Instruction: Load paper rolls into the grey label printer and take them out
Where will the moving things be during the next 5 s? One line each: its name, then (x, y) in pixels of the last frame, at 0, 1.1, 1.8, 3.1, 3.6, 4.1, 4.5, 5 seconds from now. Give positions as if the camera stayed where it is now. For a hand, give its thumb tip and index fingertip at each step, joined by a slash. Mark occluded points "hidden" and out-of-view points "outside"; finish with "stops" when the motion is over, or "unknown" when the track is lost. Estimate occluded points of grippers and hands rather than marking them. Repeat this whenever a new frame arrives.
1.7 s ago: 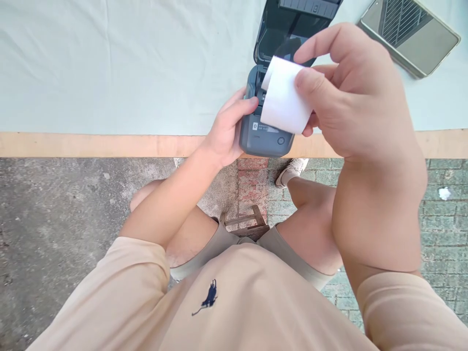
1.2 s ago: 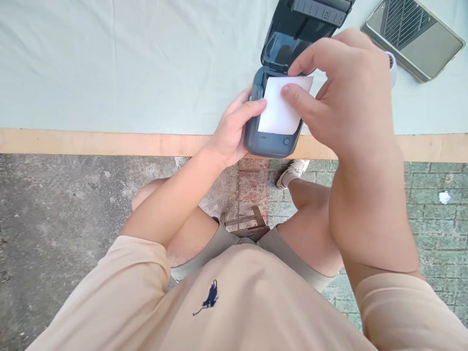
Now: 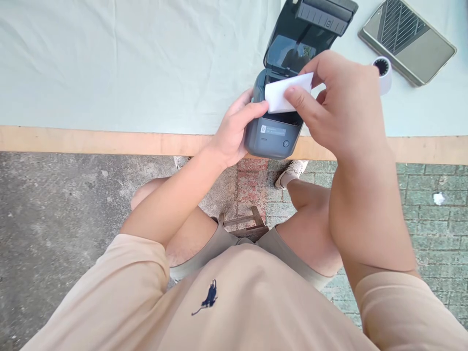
grey label printer: (277, 111) (277, 111) (279, 112) (275, 104) (290, 109) (280, 110) (277, 109) (287, 109)
white paper roll with narrow core: (288, 94) (287, 97) (282, 99) hidden (285, 117) (272, 136) (267, 135) (285, 113)
left hand: (269, 103)/(278, 92) (269, 101)/(274, 92) (271, 105)/(278, 97) (261, 91)/(271, 80) (283, 128)/(280, 65) (261, 81)/(282, 79) (255, 96)/(268, 97) (278, 103)/(284, 93)
right hand: (289, 93)/(298, 91) (289, 110)/(305, 101) (290, 110)/(286, 97) unknown

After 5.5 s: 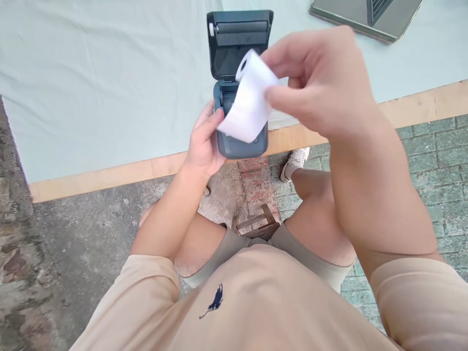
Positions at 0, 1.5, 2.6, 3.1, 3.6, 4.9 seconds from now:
grey label printer: (241, 112) (238, 107) (241, 114) (233, 111) (246, 116) (250, 118)
white paper roll with narrow core: (252, 90) (379, 53) stops
white paper roll with wide black ribbed core: hidden (321, 52) (251, 100) (235, 107) (247, 122) (254, 121)
left hand: (219, 103)/(232, 100) (219, 100)/(233, 93) (227, 110)/(229, 94) (222, 109)/(221, 85) (240, 137)/(230, 85) (232, 113)/(244, 102)
right hand: (277, 95)/(256, 81) (314, 70)/(320, 44) (251, 103)/(240, 94) (242, 129)/(227, 122) (295, 56)/(274, 31) (258, 116)/(246, 107)

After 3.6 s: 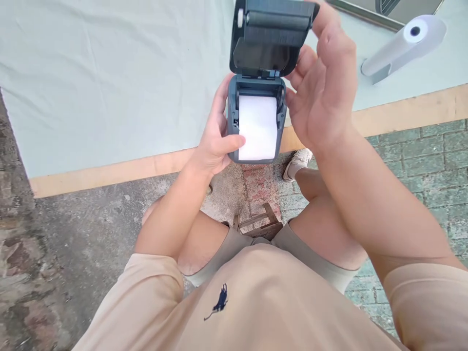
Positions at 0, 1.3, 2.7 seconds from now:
white paper roll with wide black ribbed core: (257, 119) (263, 118) (325, 59)
left hand: (251, 134)/(242, 78) (242, 108)/(254, 97) (228, 98)/(248, 92)
right hand: (316, 46)/(292, 18) (268, 113)/(255, 102) (305, 76)/(316, 50)

